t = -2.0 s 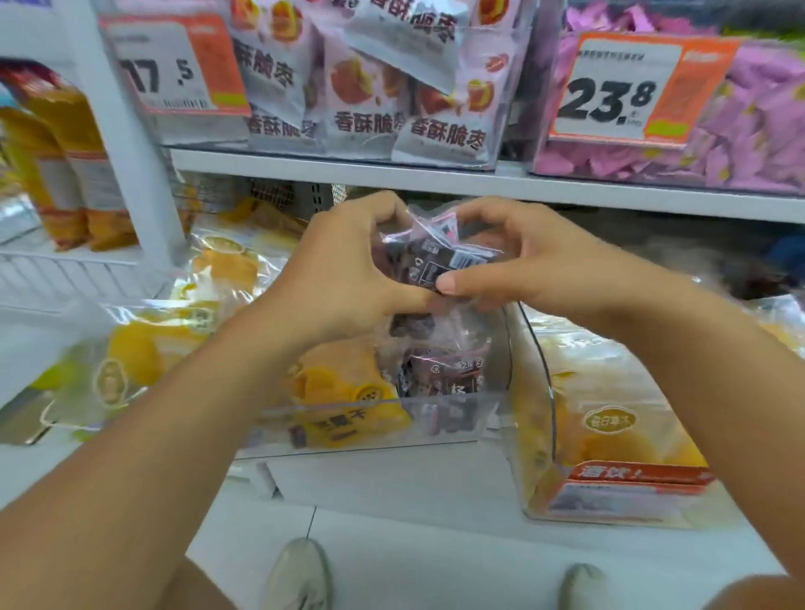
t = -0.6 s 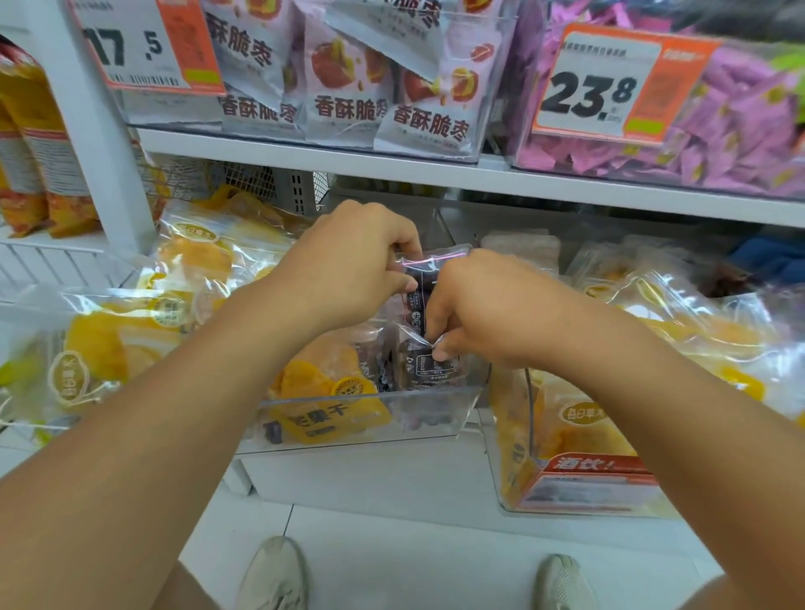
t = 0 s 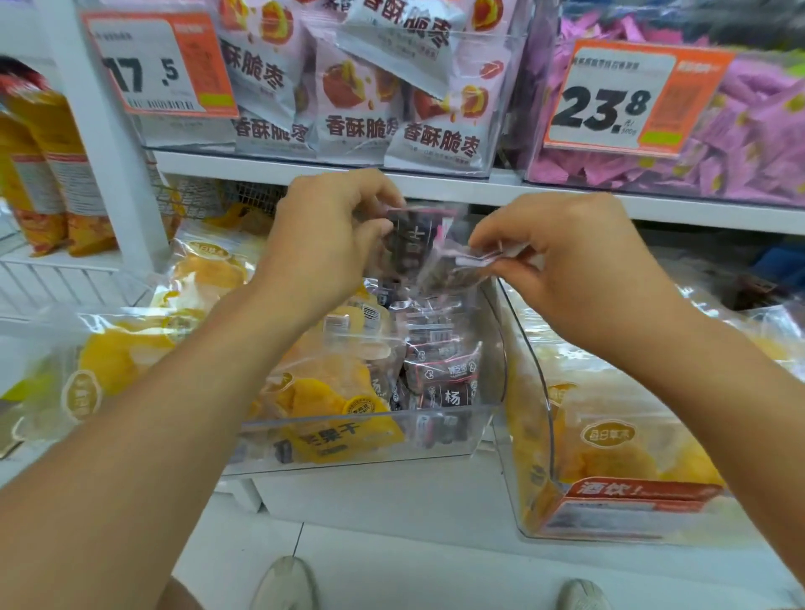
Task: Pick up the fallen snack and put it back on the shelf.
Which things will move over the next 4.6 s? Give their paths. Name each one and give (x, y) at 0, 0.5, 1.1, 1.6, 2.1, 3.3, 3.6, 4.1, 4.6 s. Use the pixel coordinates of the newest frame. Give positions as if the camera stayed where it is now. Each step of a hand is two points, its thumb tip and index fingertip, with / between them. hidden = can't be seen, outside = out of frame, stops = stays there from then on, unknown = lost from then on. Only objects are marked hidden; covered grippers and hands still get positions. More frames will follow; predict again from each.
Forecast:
dark dried bayberry packet: (455, 267) (402, 272) (402, 256) (409, 222) (418, 227) (408, 236) (408, 236) (408, 236) hidden
dark dried bayberry packet: (409, 241) (361, 231) (342, 236) (365, 253) (390, 265) (388, 270) (391, 263) (420, 253) (421, 242)
left hand: (388, 223)/(404, 209) (324, 208)/(322, 207) (305, 220)/(309, 215) (330, 231)/(344, 231) (353, 249)/(357, 263) (358, 254)/(371, 250) (362, 246)/(372, 255) (398, 283)/(388, 270) (400, 287)/(385, 277)
right hand: (487, 265)/(475, 247) (421, 292)/(425, 280) (440, 258)/(426, 249) (418, 238)/(424, 195) (444, 226)/(454, 183) (424, 288)/(420, 247) (410, 292)/(407, 244) (425, 264)/(429, 255) (406, 259)/(423, 216)

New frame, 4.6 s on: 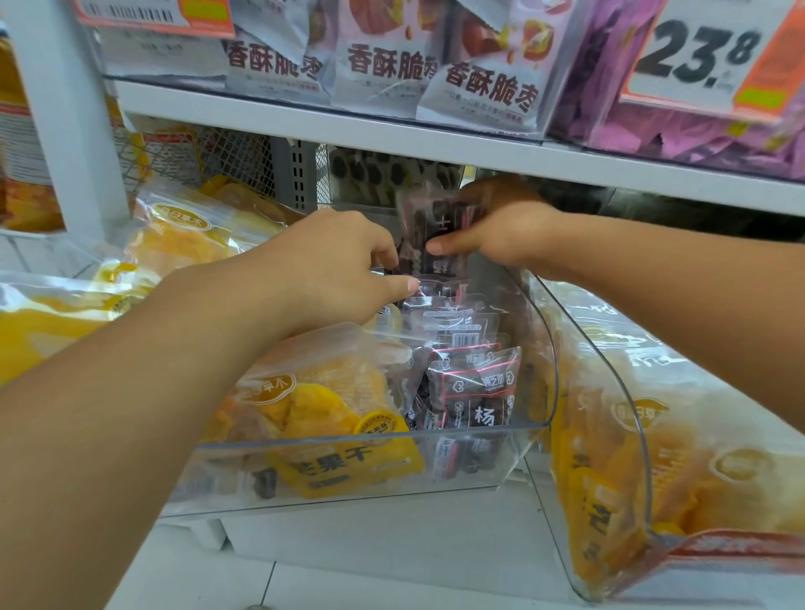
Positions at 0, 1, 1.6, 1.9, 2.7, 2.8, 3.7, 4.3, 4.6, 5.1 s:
dark dried bayberry packet: (436, 233) (469, 237) stops
clear plastic bin with red price tag: (686, 440) (686, 440) (707, 468) (698, 467) (723, 460) (719, 462) outside stops
yellow dried mango pouch: hidden hidden hidden outside outside outside (725, 448) (767, 442) outside outside
yellow dried mango pouch: hidden hidden hidden hidden hidden hidden (687, 447) (709, 448) (721, 427) (775, 354)
left hand: (422, 276)/(399, 266) (587, 282)/(551, 288) outside/(681, 410) outside/(744, 333) outside/(757, 504) (747, 589)/(703, 521) (730, 418)/(717, 363) (759, 392)/(716, 378) (742, 361)/(728, 366) outside/(776, 259)
right hand: (422, 249)/(441, 203) (599, 315)/(547, 307) (754, 471)/(752, 426) (694, 479)/(742, 497) outside outside (741, 450)/(717, 375) outside outside outside

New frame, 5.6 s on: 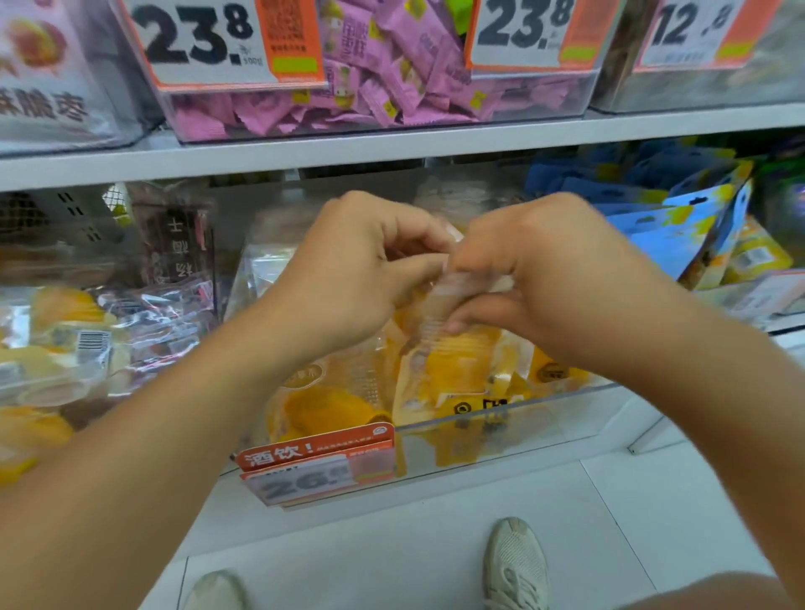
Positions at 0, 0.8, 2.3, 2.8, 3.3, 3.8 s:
yellow dried mango pouch: (455, 352) (439, 335) (439, 311) (411, 362) hidden hidden
yellow dried mango pouch: (409, 308) (390, 306) (413, 332) (385, 384) hidden hidden
yellow dried mango pouch: (465, 425) (465, 425) (498, 371) (465, 401) (463, 396) (447, 384)
left hand: (443, 264)/(459, 272) (465, 370)/(392, 330) (468, 353)/(433, 335) (434, 347)/(442, 343) (470, 425)/(438, 352) (451, 390)/(422, 332)
right hand: (447, 314)/(461, 307) (427, 304)/(489, 280) (552, 336)/(558, 344) (452, 366)/(439, 358) (446, 393)/(433, 323) (466, 347)/(481, 329)

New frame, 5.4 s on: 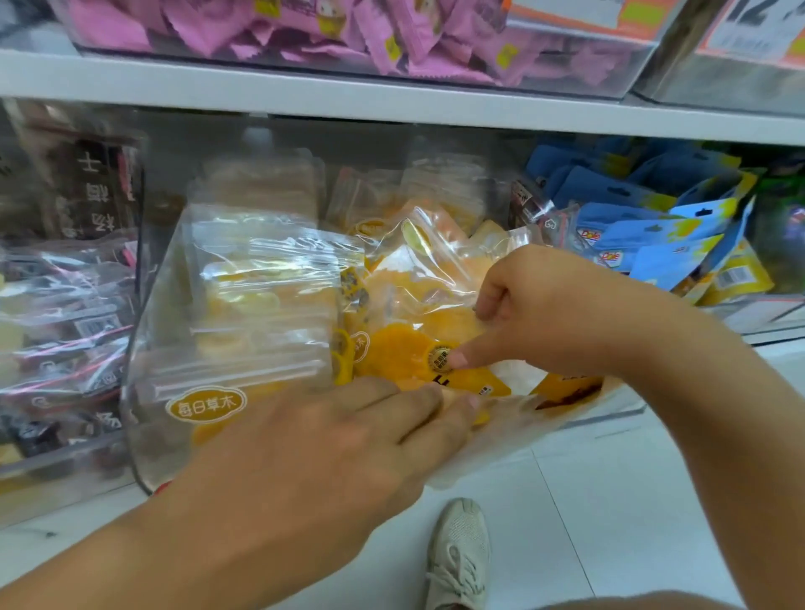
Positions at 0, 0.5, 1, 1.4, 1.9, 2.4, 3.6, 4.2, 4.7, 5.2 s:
yellow dried mango pouch: (421, 350) (411, 350) (423, 307) (454, 328) (469, 306) (468, 301) (447, 244) (405, 331) (431, 357) (462, 389)
yellow dried mango pouch: hidden hidden hidden hidden hidden hidden hidden hidden (386, 299) (410, 294)
right hand: (435, 357)/(479, 326) (438, 383)/(476, 312) (456, 344)/(503, 324) (472, 316)/(457, 278) (492, 261)/(490, 256) (480, 260)/(503, 275) (503, 229)/(494, 232) (439, 299)/(443, 302) (474, 324)/(460, 308) (463, 265)/(487, 270)

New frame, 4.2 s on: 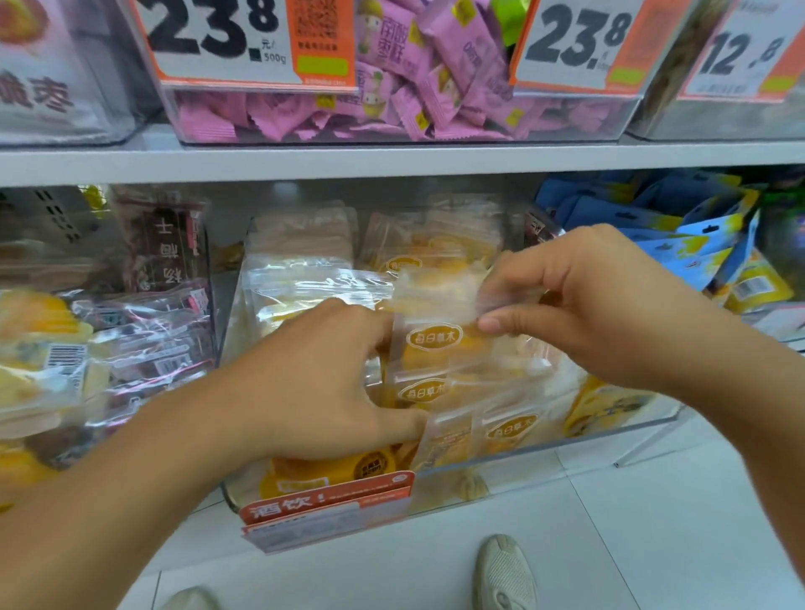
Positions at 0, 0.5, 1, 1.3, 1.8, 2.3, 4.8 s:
yellow dried mango pouch: (447, 352) (473, 373) (505, 398) hidden hidden hidden hidden
yellow dried mango pouch: hidden (429, 324) (446, 320) (478, 358) (493, 352) (448, 372) hidden
yellow dried mango pouch: hidden (501, 289) (501, 289) (501, 289) (501, 289) (501, 289) (570, 211)
right hand: (475, 321)/(478, 325) (510, 340)/(494, 329) (491, 291)/(513, 295) (505, 340)/(444, 327) (528, 310)/(513, 316) (438, 333)/(401, 365) (492, 283)/(473, 284)

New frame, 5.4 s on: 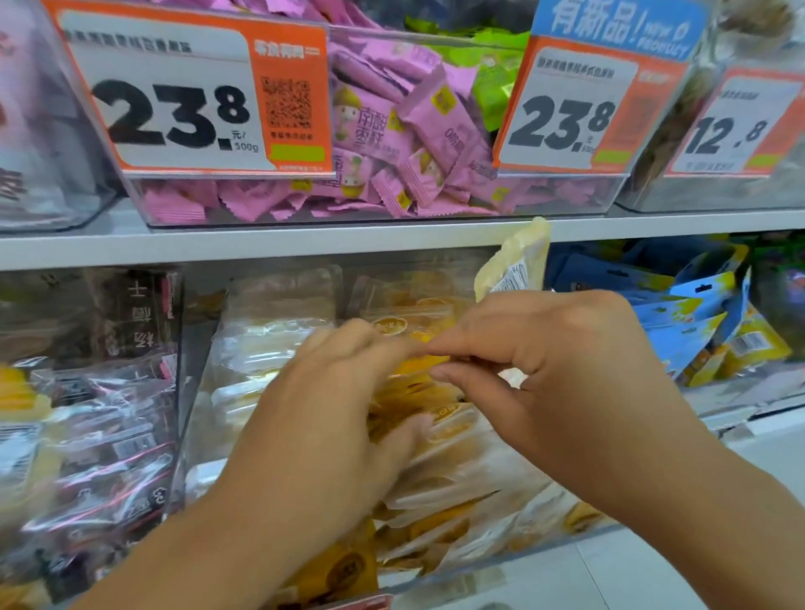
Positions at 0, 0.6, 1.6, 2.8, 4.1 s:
yellow dried mango pouch: (509, 289) (514, 366) (481, 329) (461, 409) (438, 427)
yellow dried mango pouch: (409, 371) (407, 369) (398, 403) (415, 366) (431, 360)
left hand: (437, 424)/(440, 362) (381, 352)/(392, 357) (418, 362)/(413, 354) (402, 371)/(407, 308) (433, 373)/(406, 401)
right hand: (436, 370)/(426, 360) (555, 339)/(537, 332) (531, 312)/(506, 309) (494, 401)/(462, 387) (475, 401)/(467, 353)

